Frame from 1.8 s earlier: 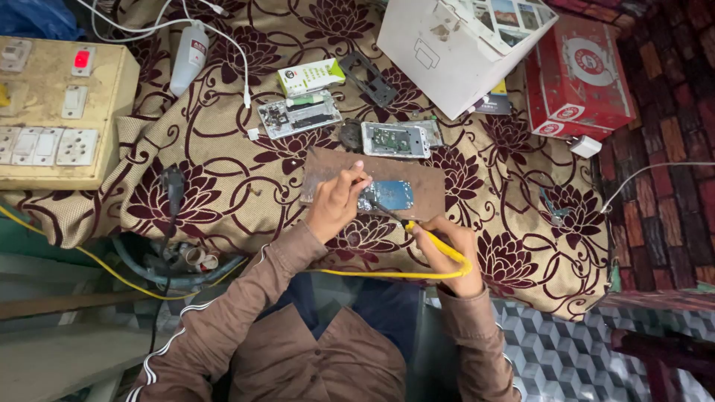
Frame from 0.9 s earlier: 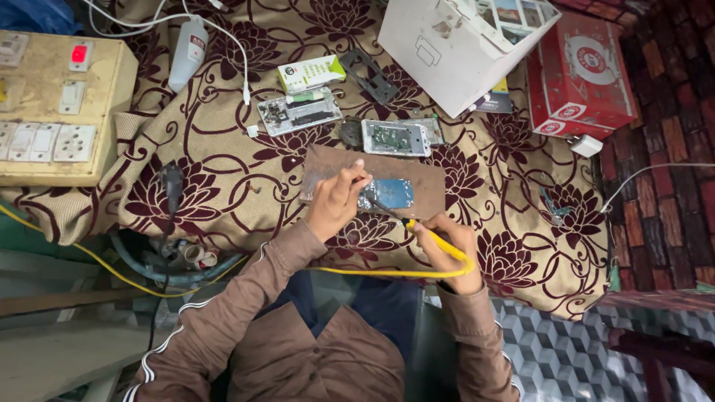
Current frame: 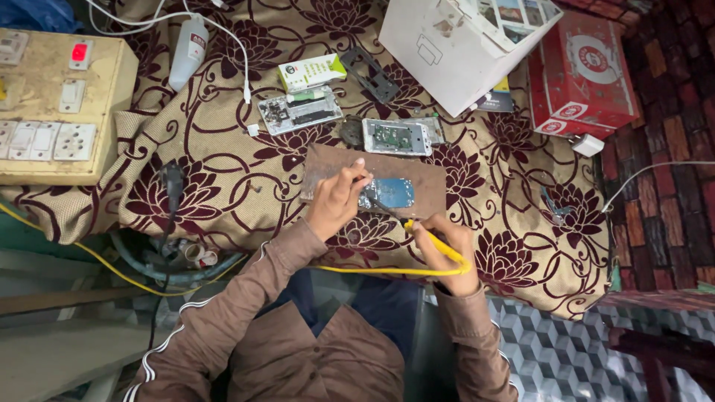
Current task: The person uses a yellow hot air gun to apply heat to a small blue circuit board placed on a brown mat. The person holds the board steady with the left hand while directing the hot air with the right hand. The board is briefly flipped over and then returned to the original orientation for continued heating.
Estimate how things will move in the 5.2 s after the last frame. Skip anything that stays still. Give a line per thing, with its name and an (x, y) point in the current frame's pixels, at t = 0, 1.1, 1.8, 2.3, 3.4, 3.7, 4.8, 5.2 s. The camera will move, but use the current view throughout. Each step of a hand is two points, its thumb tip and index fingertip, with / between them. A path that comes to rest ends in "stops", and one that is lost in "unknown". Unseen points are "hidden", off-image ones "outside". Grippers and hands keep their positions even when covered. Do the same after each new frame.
right hand: (416, 227)/(417, 234) (417, 227)/(418, 229) (427, 229)/(433, 226) (424, 224)/(426, 232) (426, 219)/(424, 229) (400, 231)/(405, 223) (409, 243)/(412, 232) (420, 223)/(421, 235)

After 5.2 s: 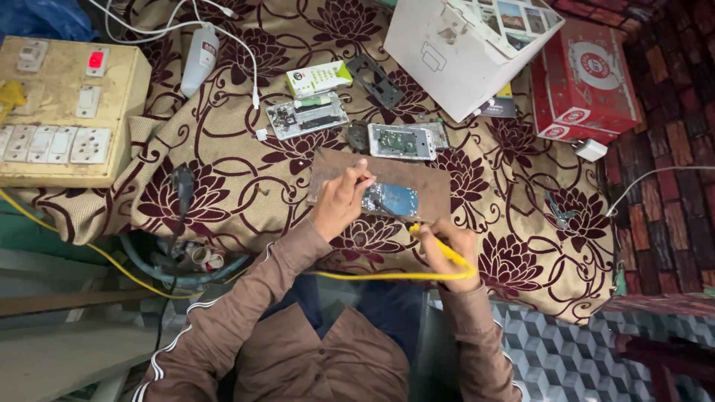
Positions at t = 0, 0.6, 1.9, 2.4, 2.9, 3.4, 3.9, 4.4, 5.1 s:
right hand: (423, 229)/(424, 240) (411, 242)/(420, 239) (428, 230)/(433, 228) (422, 230)/(426, 236) (435, 221)/(433, 235) (410, 228)/(415, 234) (413, 232)/(419, 240) (407, 243)/(415, 238) (406, 241)/(413, 236)

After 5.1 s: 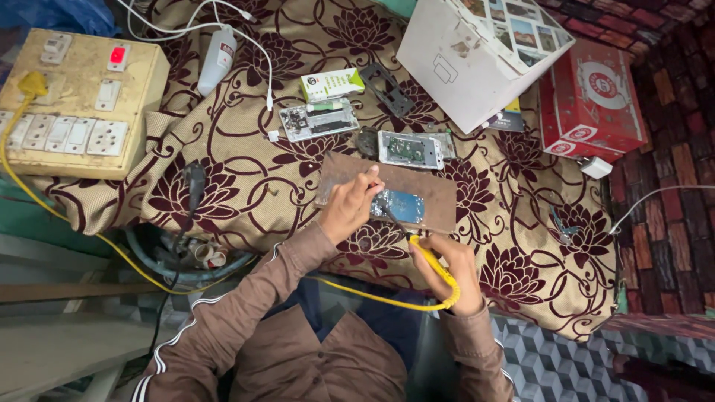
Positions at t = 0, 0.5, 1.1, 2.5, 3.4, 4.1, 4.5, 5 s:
right hand: (413, 249)/(420, 245) (419, 238)/(426, 254) (410, 251)/(419, 248) (413, 248)/(419, 247) (425, 249)/(431, 239) (426, 245)/(434, 245) stops

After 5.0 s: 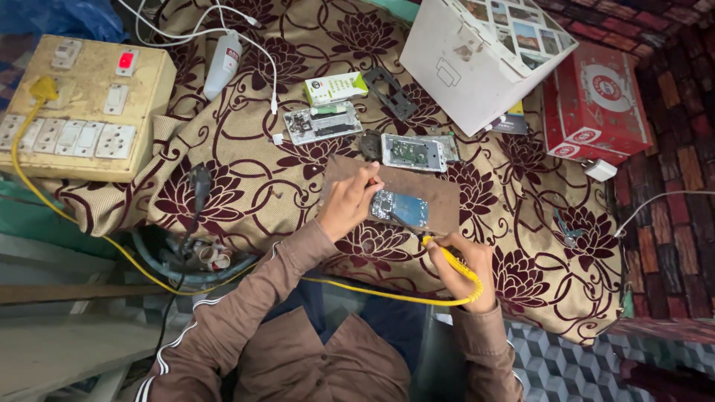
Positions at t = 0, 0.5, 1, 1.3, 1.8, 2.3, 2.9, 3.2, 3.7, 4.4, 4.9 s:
yellow-handled soldering iron: (432, 243) (432, 242) (428, 243) (430, 241) (428, 241) (427, 243) (424, 244) (425, 243) (421, 244) (416, 244) (413, 247)
right hand: (430, 243)/(436, 244) (432, 241)/(437, 250) (426, 244)/(431, 248) (432, 238)/(436, 251) (426, 238)/(432, 250) (426, 242)/(432, 252) (419, 247)/(426, 245) (424, 240)/(430, 251) (416, 249)/(422, 246) (414, 246)/(419, 248) (409, 251)/(415, 250)

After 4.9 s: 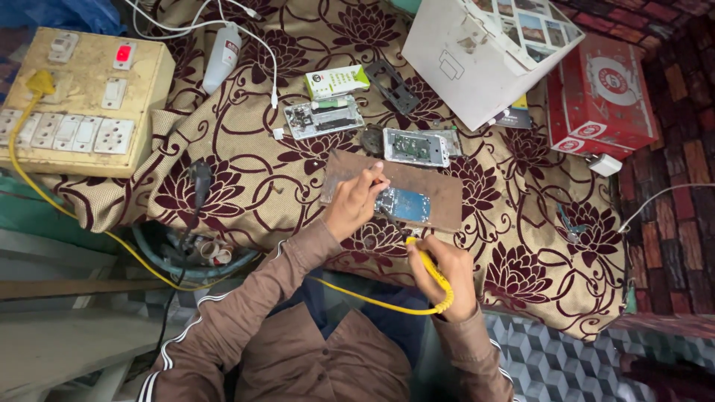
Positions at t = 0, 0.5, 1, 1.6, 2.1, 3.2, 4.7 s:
yellow-handled soldering iron: (416, 245) (419, 248) (417, 244) (434, 238) (428, 236) stops
right hand: (411, 249)/(417, 248) (414, 252)/(421, 254) (410, 249)/(420, 250) (428, 245)/(437, 237) (426, 241)/(429, 231) (428, 237)/(428, 231) (433, 238)/(434, 238)

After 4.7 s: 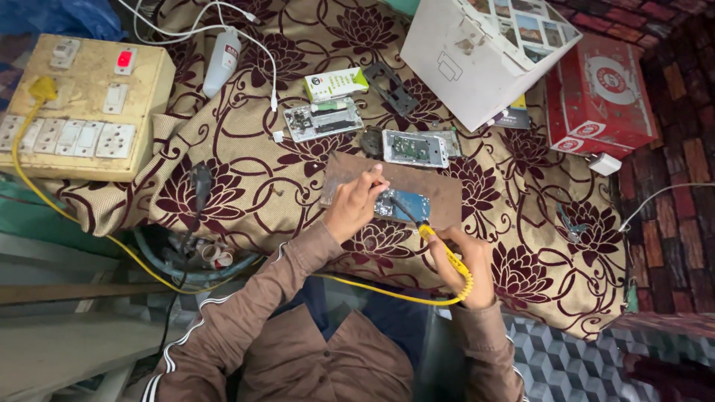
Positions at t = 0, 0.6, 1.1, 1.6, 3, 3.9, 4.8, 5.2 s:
yellow-handled soldering iron: (429, 234) (434, 238) (433, 239) (448, 235) (463, 235) stops
right hand: (432, 239)/(434, 238) (439, 240)/(439, 245) (436, 241)/(441, 250) (452, 234)/(453, 241) (468, 235)/(469, 241) (466, 239)/(469, 238) (472, 236)/(470, 243) (467, 240)/(467, 243)

